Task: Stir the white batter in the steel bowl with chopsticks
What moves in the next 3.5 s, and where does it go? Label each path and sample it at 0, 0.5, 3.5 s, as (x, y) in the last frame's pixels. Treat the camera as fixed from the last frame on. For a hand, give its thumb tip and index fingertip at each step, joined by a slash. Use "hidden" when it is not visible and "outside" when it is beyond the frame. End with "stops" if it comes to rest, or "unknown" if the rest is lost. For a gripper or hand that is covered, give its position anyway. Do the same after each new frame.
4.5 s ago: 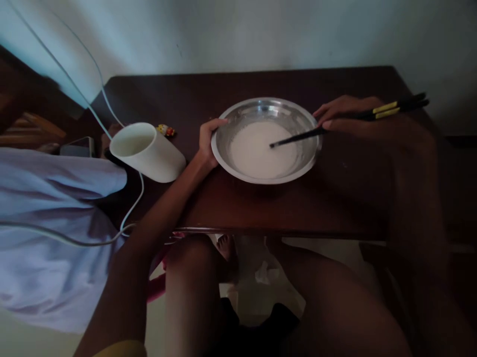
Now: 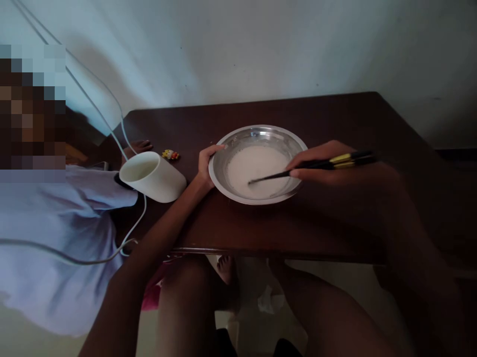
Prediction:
pair of black chopsticks with gold bands: (313, 167) (306, 169) (347, 145)
right hand: (293, 177)/(288, 176) (286, 173)/(285, 177) (305, 152)/(312, 160)

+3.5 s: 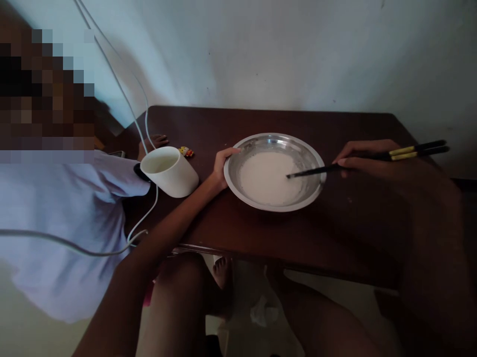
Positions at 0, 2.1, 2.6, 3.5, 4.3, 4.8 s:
pair of black chopsticks with gold bands: (368, 162) (342, 173) (321, 167) (354, 159) (361, 166) (320, 173)
right hand: (324, 164)/(330, 172) (314, 171)/(322, 180) (307, 167)/(312, 171) (318, 159)/(322, 166) (319, 166)/(320, 173) (310, 172)/(308, 174)

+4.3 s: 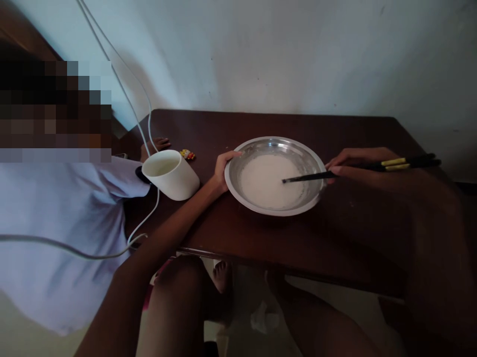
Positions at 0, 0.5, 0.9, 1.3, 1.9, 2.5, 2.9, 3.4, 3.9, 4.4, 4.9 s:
pair of black chopsticks with gold bands: (361, 170) (320, 177) (354, 167) (356, 168) (327, 171) (329, 183) (323, 181) (354, 174) (321, 180) (352, 170) (323, 177)
right hand: (319, 169)/(320, 176) (310, 176)/(308, 178) (317, 172)/(315, 173) (318, 169)/(316, 172) (311, 173)/(308, 174) (313, 180)/(307, 182) (313, 179)/(307, 181) (315, 176)/(310, 177) (311, 178)/(306, 180) (314, 171)/(312, 174) (310, 176)/(305, 179)

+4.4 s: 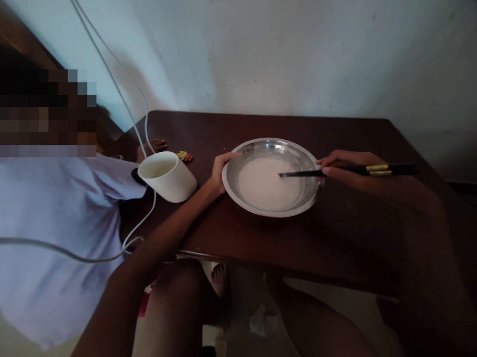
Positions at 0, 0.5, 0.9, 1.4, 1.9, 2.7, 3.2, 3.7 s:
pair of black chopsticks with gold bands: (349, 172) (320, 179) (335, 172) (339, 182) (336, 170) (344, 182) (334, 170) (352, 182)

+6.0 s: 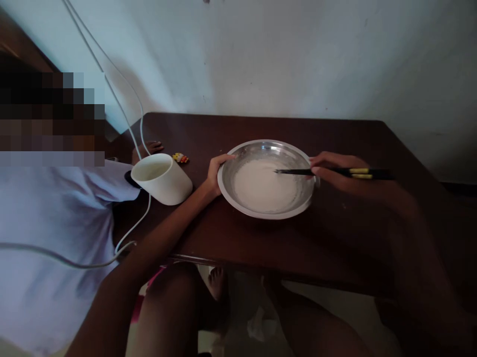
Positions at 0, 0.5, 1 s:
pair of black chopsticks with gold bands: (335, 173) (343, 182) (313, 179)
right hand: (310, 170)/(303, 173) (306, 179)/(300, 179) (301, 177)/(295, 181)

